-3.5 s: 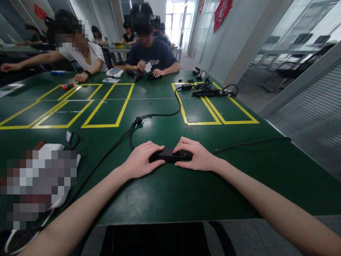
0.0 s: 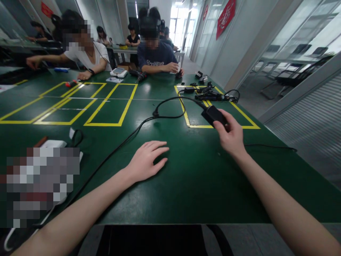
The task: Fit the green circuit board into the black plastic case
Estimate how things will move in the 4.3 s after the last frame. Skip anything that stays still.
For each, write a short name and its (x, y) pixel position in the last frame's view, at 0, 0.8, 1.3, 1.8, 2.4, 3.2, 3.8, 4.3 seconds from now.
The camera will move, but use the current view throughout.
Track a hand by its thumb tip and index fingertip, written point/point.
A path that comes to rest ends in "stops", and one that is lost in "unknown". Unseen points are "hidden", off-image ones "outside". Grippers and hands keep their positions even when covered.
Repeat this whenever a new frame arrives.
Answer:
green circuit board with black cables: hidden hidden hidden (243, 130) (250, 127) (238, 127) (244, 126) (246, 126)
black plastic case base: (214, 119) (252, 119) (247, 127) (242, 133) (245, 130) (237, 130) (241, 129) (243, 127)
black plastic case lid: (215, 114) (253, 115) (248, 120) (244, 124) (244, 125) (237, 124) (240, 123) (241, 123)
left hand: (166, 158)/(171, 150) (169, 164)/(170, 165) stops
right hand: (213, 121)/(213, 110) (242, 120)/(251, 116) unknown

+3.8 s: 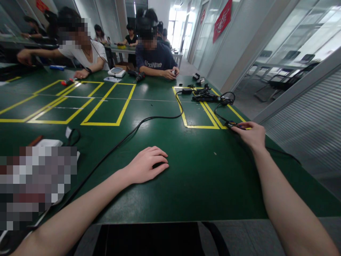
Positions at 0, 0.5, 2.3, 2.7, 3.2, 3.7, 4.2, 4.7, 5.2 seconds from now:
green circuit board with black cables: (238, 127) (241, 127) (234, 128) (205, 132) (169, 166) (170, 165) (170, 164) (169, 163) (168, 160)
black plastic case base: (236, 129) (237, 128) (226, 128) (199, 135) (171, 176) (174, 174) stops
black plastic case lid: (234, 124) (236, 124) (236, 126) (209, 131) (170, 153) (170, 153) (169, 152) (169, 152) (167, 150)
left hand: (168, 165)/(167, 166) (168, 165)/(167, 167) (168, 166)/(167, 167) (168, 166)/(168, 166) (168, 175)/(169, 160) (167, 171)/(168, 163) (167, 173)/(167, 162) (166, 174)/(164, 162) (166, 172)/(163, 155)
right hand: (231, 127)/(237, 127) (235, 126)/(239, 126) (228, 130)/(233, 127) (201, 135)/(203, 130) (172, 174)/(165, 164) (178, 163)/(174, 160) (177, 161)/(171, 159) (177, 161)/(173, 159) (177, 160)/(170, 153)

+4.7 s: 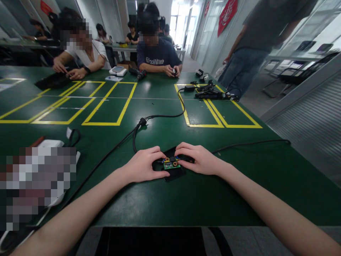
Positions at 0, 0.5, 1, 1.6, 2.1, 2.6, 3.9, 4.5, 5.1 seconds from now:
green circuit board with black cables: (170, 164) (170, 160) (170, 160) (170, 158) (169, 157) (169, 157) (168, 166) (168, 163) (168, 160)
black plastic case base: (175, 174) (175, 174) (175, 174) (169, 171) (169, 168) (169, 169) (169, 169) (169, 166) (169, 164)
black plastic case lid: (170, 152) (169, 151) (168, 149) (166, 147) stops
left hand: (167, 175)/(165, 163) (167, 173)/(164, 155) (166, 175)/(165, 151) (161, 163)/(160, 155) (160, 161)/(161, 152) (155, 158)/(160, 150) (151, 165)/(151, 168) (153, 163)/(153, 165) (155, 160)/(156, 160)
right hand: (178, 162)/(175, 159) (179, 160)/(171, 153) (178, 161)/(171, 152) (179, 161)/(173, 150) (176, 165)/(168, 150) (179, 159)/(170, 150) (181, 162)/(186, 166) (182, 160)/(184, 162) (180, 159)/(180, 159)

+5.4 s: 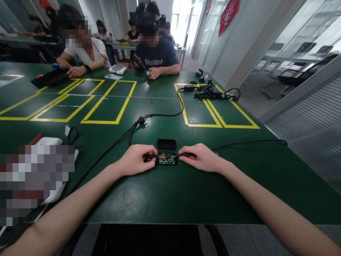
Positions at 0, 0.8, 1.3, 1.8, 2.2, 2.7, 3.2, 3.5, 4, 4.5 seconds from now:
left hand: (153, 159)/(155, 159) (155, 159)/(157, 160) (156, 159)/(158, 161) (157, 157)/(158, 161) (157, 158)/(157, 161) (157, 158)/(156, 162) (157, 158)/(157, 161) (160, 161)/(161, 147) (160, 167)/(163, 152) (160, 167)/(162, 153)
right hand: (179, 158)/(178, 158) (179, 159)/(178, 158) (178, 165)/(177, 159) (178, 164)/(177, 159) (178, 165)/(177, 160) (178, 164)/(179, 162) (177, 164)/(179, 163) (179, 151)/(174, 147) (178, 151)/(174, 152) (177, 152)/(175, 152)

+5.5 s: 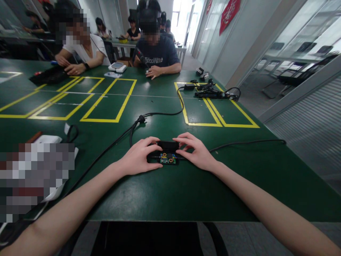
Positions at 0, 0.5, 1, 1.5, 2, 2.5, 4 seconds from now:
black plastic case lid: (168, 146) (169, 149) (169, 148) (169, 150) (168, 157) (168, 155) (167, 152)
left hand: (159, 166)/(162, 153) (160, 166)/(164, 145) (160, 165)/(166, 141) (160, 166)/(165, 147) (161, 165)/(159, 160) (162, 164)/(159, 158) (166, 160)/(162, 152)
right hand: (177, 151)/(171, 143) (176, 153)/(171, 151) (178, 148)/(177, 146) (178, 151)/(176, 148) (175, 163)/(173, 159) (175, 161)/(172, 155) (172, 159)/(169, 152)

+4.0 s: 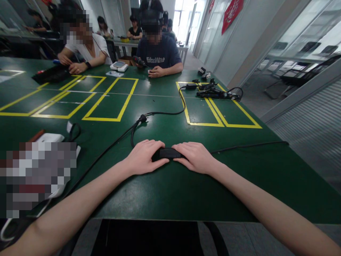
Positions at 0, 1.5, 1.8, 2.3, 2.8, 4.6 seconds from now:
black plastic case base: (169, 156) (170, 156) (183, 140) (220, 127) (248, 116) (244, 136)
black plastic case lid: (169, 151) (169, 151) (183, 136) (220, 122) (250, 112) (254, 129)
left hand: (168, 160)/(164, 151) (167, 155)/(165, 152) (158, 142)/(159, 127) (162, 147)/(164, 147) (162, 148)/(165, 146) (162, 152)/(165, 152)
right hand: (173, 158)/(170, 151) (172, 160)/(163, 148) (185, 145)/(179, 132) unknown

